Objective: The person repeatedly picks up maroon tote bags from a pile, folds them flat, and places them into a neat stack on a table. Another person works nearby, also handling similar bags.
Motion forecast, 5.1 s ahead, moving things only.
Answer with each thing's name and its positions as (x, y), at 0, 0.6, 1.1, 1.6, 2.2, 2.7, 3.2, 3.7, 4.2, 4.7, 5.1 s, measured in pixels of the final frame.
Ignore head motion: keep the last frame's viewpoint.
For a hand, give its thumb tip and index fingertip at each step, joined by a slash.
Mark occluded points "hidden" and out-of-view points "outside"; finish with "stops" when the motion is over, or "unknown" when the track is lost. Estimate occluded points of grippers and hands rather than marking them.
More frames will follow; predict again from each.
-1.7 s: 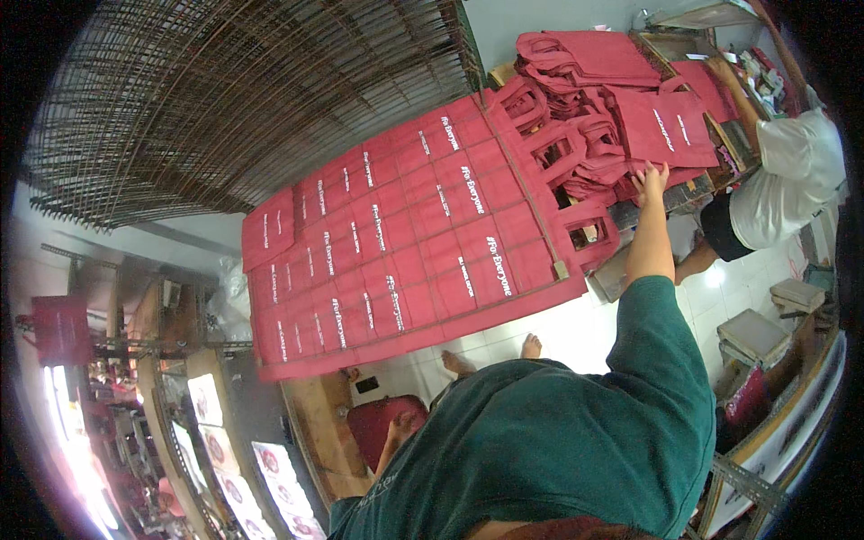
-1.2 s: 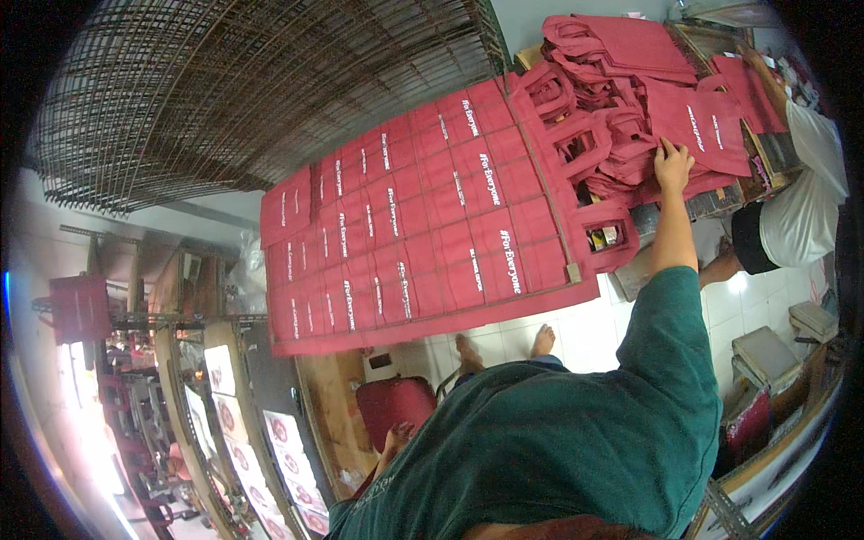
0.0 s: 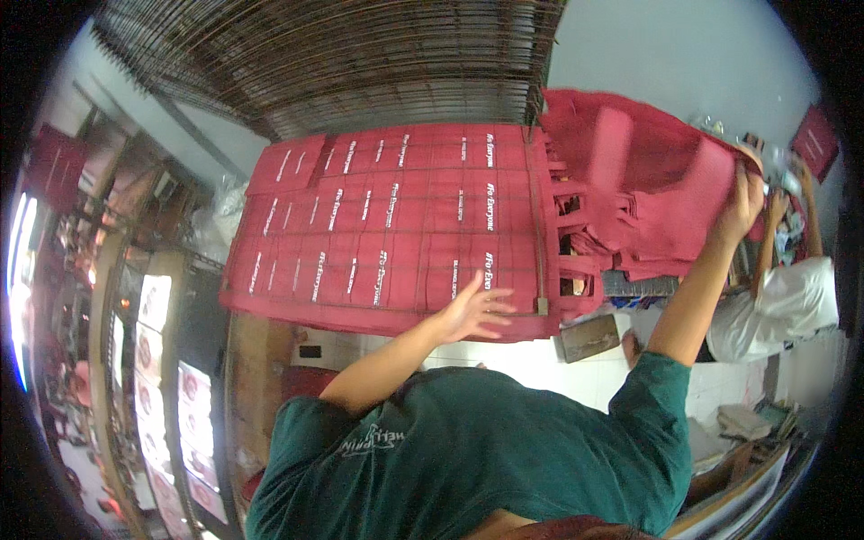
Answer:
maroon printed tote bag: (655, 155) (493, 224) (359, 217) (331, 137) (349, 159) (344, 155) stops
left hand: (478, 275)/(509, 293) (437, 241)/(457, 227) (329, 223)/(335, 205) (270, 201)/(256, 197) (301, 394)/(291, 389) (307, 404)/(297, 397) (304, 410)/(298, 401) (307, 411)/(302, 404) (322, 407)/(321, 399) (306, 411)/(303, 405) (314, 399)/(313, 397)
right hand: (735, 164)/(732, 148) (612, 326)/(590, 288) (462, 229)/(471, 204) (396, 167)/(413, 145) (408, 177)/(429, 157) (405, 170)/(423, 144) (406, 171)/(423, 149) (397, 170)/(420, 152) (587, 223)/(598, 218) (644, 264)/(653, 256) (662, 247)/(670, 236)

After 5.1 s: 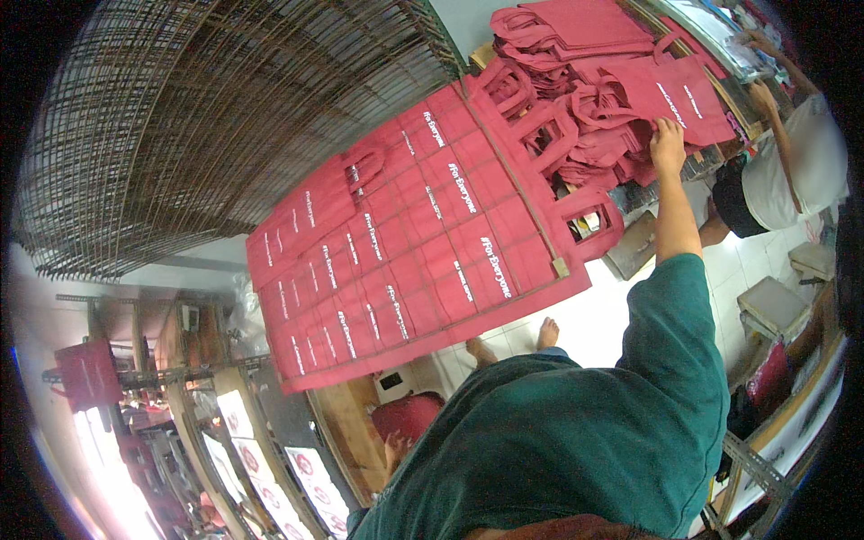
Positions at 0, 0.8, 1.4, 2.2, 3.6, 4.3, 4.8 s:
maroon printed tote bag: (675, 101) (594, 210) (540, 320) (413, 335) (356, 175) (349, 178) (349, 178)
left hand: (404, 434)/(402, 431) (610, 301)/(595, 247) (461, 281)/(529, 273) (385, 322)/(386, 274) (458, 464)/(450, 466) (461, 468)/(452, 468) (433, 445)/(422, 438)
right hand: (659, 132)/(660, 116) (654, 147)/(634, 116) (713, 150)/(624, 7) (564, 302)/(571, 292) (418, 143)/(418, 137) (430, 135)/(465, 117) (596, 119)/(610, 109)

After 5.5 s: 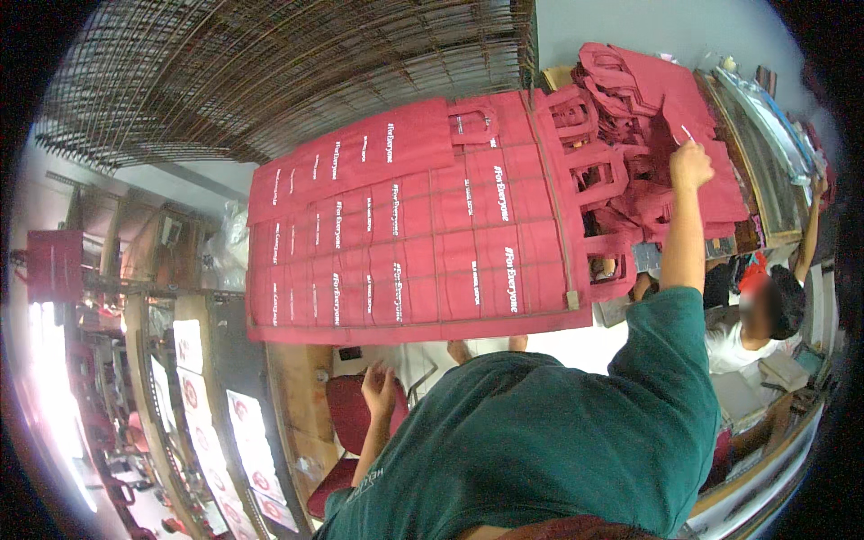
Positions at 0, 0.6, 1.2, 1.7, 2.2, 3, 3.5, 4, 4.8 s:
maroon printed tote bag: (686, 132) (784, 211) (639, 328) (560, 213) (479, 123) (484, 127) stops
left hand: (392, 369)/(385, 359) (567, 238)/(615, 266) (574, 291)/(589, 273) (495, 236)/(497, 183) (383, 234)/(354, 219) (404, 460)/(395, 462) (401, 457)/(394, 455) (397, 455)/(392, 452) (413, 444)/(404, 442)
right hand: (688, 150)/(692, 150) (818, 222)/(819, 203) (741, 317)/(737, 251) (686, 246)/(684, 201) (554, 144)/(555, 120) (547, 134)/(556, 117) (551, 134)/(568, 108) (547, 133)/(557, 109) (559, 131)/(581, 115)

